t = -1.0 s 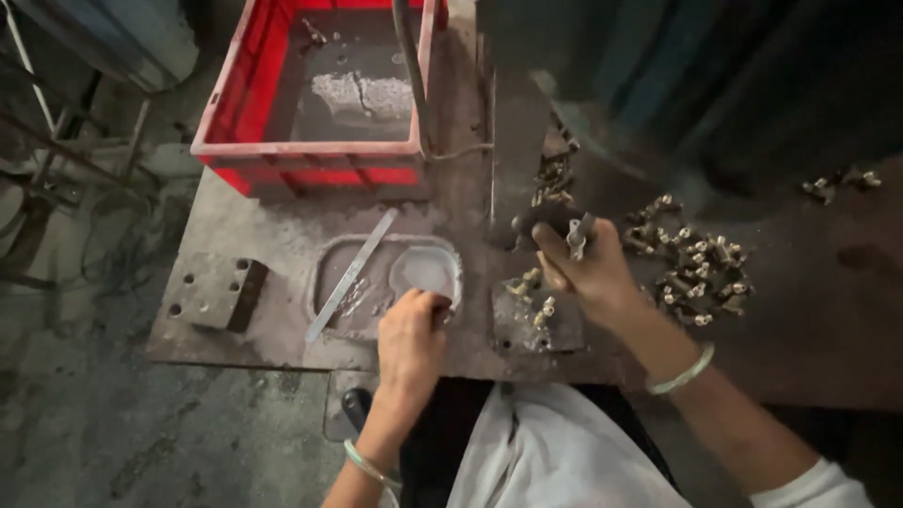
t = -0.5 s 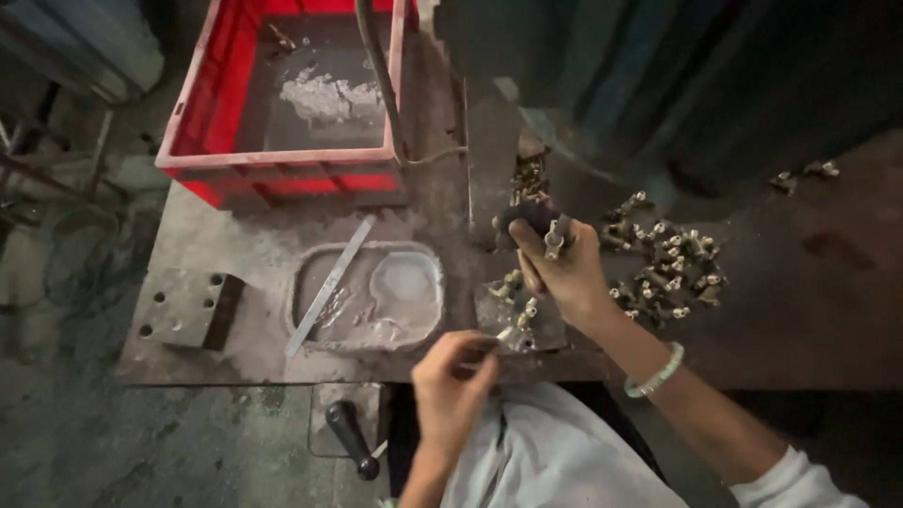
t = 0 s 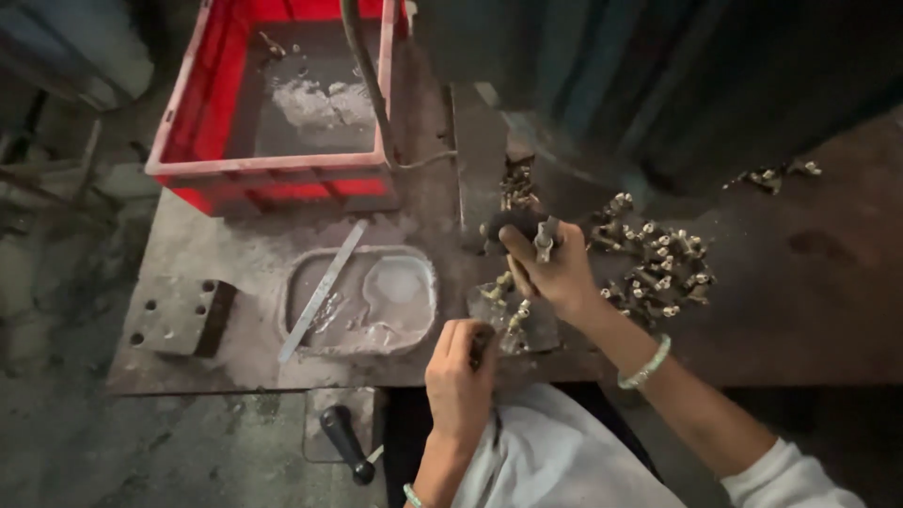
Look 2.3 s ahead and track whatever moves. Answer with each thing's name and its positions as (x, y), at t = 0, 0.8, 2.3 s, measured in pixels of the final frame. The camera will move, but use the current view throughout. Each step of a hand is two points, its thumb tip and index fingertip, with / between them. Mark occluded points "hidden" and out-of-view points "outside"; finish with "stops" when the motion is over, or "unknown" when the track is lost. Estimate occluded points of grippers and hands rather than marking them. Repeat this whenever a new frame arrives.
dark hand tool with metal tip: (528, 233) (529, 233) (531, 299)
left hand: (499, 337)/(488, 330) (479, 339)/(474, 315) (469, 306)/(457, 276)
right hand: (505, 229)/(522, 260) (505, 226)/(516, 256) (526, 322)/(530, 307)

